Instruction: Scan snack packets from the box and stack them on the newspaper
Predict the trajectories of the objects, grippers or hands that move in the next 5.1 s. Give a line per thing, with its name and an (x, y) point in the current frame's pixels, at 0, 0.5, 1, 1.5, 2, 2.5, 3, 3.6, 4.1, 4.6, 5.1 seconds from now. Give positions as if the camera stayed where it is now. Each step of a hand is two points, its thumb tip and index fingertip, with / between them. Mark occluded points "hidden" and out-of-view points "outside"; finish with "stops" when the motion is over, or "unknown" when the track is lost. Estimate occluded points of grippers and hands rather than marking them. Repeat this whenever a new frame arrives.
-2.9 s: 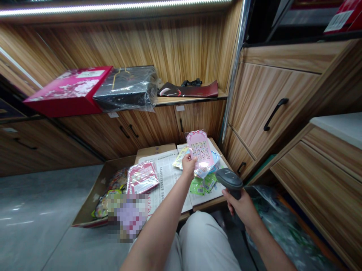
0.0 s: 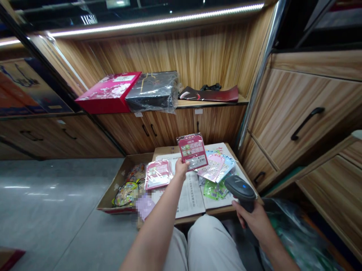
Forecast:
black barcode scanner: (241, 190) (247, 185) (248, 184) (256, 187) (255, 188) (250, 191) (243, 191) (242, 192) (243, 191) (250, 188) (251, 186)
red snack packet: (193, 151) (211, 153) (210, 152) (217, 165) (218, 166) (216, 171) stops
red snack packet: (158, 174) (158, 174) (158, 174) (158, 174) (158, 174) (158, 174) (158, 174) (158, 173) (167, 160) (209, 150) (216, 153)
left hand: (191, 161)/(188, 158) (205, 164)/(204, 159) (205, 162)/(202, 157) (209, 170)/(207, 164) (213, 171)/(207, 162) (175, 171)/(171, 166) (162, 183)/(149, 181) (157, 180)/(144, 177) (165, 162)/(160, 161) (206, 163)/(202, 159) (211, 166)/(208, 160)
right hand: (232, 198)/(234, 198) (238, 193)/(241, 199) (238, 191)/(241, 196) (245, 194)/(250, 198) (243, 195)/(249, 199) (239, 200)/(244, 204) (231, 200)/(237, 203) (232, 201)/(238, 204) (232, 202)/(237, 203) (239, 197)/(243, 200) (242, 193)/(245, 198)

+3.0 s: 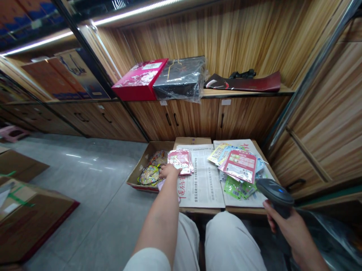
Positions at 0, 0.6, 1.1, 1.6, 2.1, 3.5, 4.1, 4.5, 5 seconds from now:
black barcode scanner: (276, 194) (276, 195) (277, 194) (288, 193) (289, 191) (296, 195) (294, 194) (292, 198) (276, 195)
red snack packet: (180, 160) (179, 159) (189, 149) (236, 144) (244, 147) (243, 160) (244, 158) (242, 163) (242, 163)
left hand: (181, 169)/(169, 166) (178, 166)/(165, 162) (187, 150)/(182, 149) (230, 157)/(226, 152) (236, 160)/(232, 154) (228, 164)/(227, 158) (234, 165)/(236, 160) (196, 159)/(192, 155) (181, 171)/(167, 166)
right hand: (261, 201)/(266, 205) (262, 202)/(267, 206) (262, 203)/(266, 205) (272, 200)/(276, 204) (276, 196)/(277, 202) (281, 199)/(282, 204) (279, 199)/(282, 204) (275, 203)/(279, 208) (259, 203)/(266, 206)

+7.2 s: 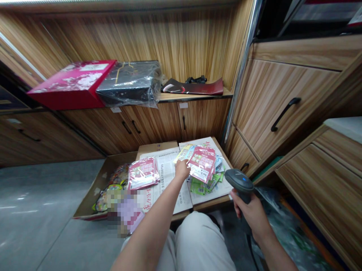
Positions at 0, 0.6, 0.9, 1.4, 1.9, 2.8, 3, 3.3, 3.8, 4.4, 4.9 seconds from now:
black barcode scanner: (240, 182) (239, 184) (238, 188) (228, 189) (229, 188) (236, 184) (237, 184) (236, 184) (240, 184) (239, 184) (237, 186)
red snack packet: (201, 163) (203, 164) (201, 170) (201, 170) (201, 170) (201, 170) (201, 170) (201, 170) hidden hidden hidden
red snack packet: (143, 173) (143, 173) (143, 173) (143, 173) (143, 172) (198, 147) (198, 147) (197, 147) (202, 164) (205, 165) (201, 169)
left hand: (189, 169)/(189, 160) (195, 170)/(194, 161) (167, 171)/(165, 165) (148, 184)/(133, 183) (139, 175)/(133, 174) (193, 161)/(190, 156) (192, 161)/(190, 156) (192, 161)/(190, 155) (190, 168)/(189, 161) (200, 175)/(201, 168) (180, 166)/(179, 160)
right hand: (230, 190)/(233, 194) (228, 193)/(233, 195) (227, 197)/(232, 200) (216, 199)/(223, 202) (217, 199)/(223, 200) (224, 194)/(228, 198) (226, 193)/(230, 199) (225, 193)/(229, 199) (229, 192)/(233, 195) (228, 192)/(232, 195) (225, 196)/(230, 198)

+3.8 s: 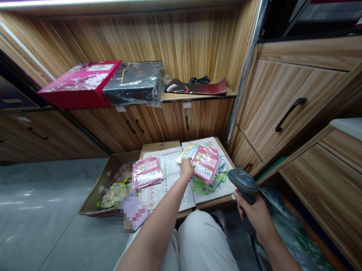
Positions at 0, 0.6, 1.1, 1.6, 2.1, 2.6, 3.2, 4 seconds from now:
black barcode scanner: (244, 183) (242, 183) (240, 185) (229, 186) (228, 186) (229, 185) (236, 183) (239, 184)
red snack packet: (147, 171) (147, 171) (147, 171) (147, 171) (147, 171) (146, 169) (193, 146) (202, 149)
left hand: (193, 167)/(192, 160) (203, 174)/(204, 167) (183, 165)/(182, 159) (154, 181)/(137, 179) (150, 182)/(133, 180) (140, 174)/(136, 171) (188, 159)/(186, 154) (194, 162)/(194, 157)
right hand: (233, 191)/(237, 194) (231, 191)/(235, 194) (229, 194)/(233, 197) (218, 197)/(224, 199) (216, 197)/(223, 198) (218, 196)/(223, 198) (224, 194)/(231, 199) (227, 193)/(231, 196)

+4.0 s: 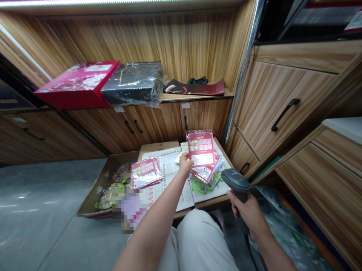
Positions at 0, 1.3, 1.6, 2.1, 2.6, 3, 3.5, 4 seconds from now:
black barcode scanner: (236, 182) (239, 181) (238, 182) (235, 185) (227, 185) (228, 186) (231, 182) (230, 180)
red snack packet: (201, 149) (200, 160) (202, 162) (200, 165) stops
red snack packet: (145, 173) (145, 173) (145, 173) (145, 173) (145, 173) (144, 171) (185, 147) (196, 146)
left hand: (193, 162)/(192, 157) (195, 170)/(195, 161) (203, 174)/(202, 164) (164, 168)/(159, 163) (148, 183)/(130, 181) (143, 173)/(137, 171) (180, 158)/(178, 156) (191, 158)/(190, 155)
right hand: (225, 192)/(229, 195) (229, 189)/(232, 192) (228, 190)/(232, 192) (224, 194)/(229, 197) (215, 196)/(222, 198) (218, 195)/(223, 197) (221, 193)/(229, 199) (221, 189)/(225, 192)

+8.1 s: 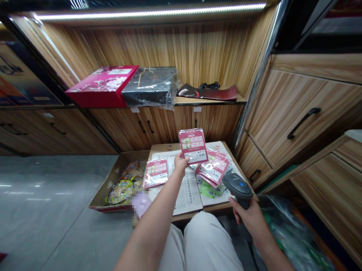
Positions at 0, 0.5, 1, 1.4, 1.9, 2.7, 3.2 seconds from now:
black barcode scanner: (239, 187) (245, 187) (250, 184) (250, 184) (249, 186) (238, 187) (240, 186)
red snack packet: (193, 146) (211, 149) (212, 162) (213, 165) (213, 166) stops
red snack packet: (156, 172) (156, 172) (156, 172) (156, 172) (156, 172) (156, 172) (187, 148)
left hand: (192, 157)/(186, 154) (206, 162)/(203, 158) (205, 168)/(202, 161) (203, 170)/(203, 163) (206, 171)/(207, 164) (157, 178)/(146, 174) (183, 159)/(180, 156)
right hand: (229, 196)/(232, 199) (235, 194)/(237, 202) (239, 189)/(241, 192) (240, 189)/(242, 193) (237, 192)/(241, 195) (226, 195)/(232, 198) (229, 194)/(234, 197)

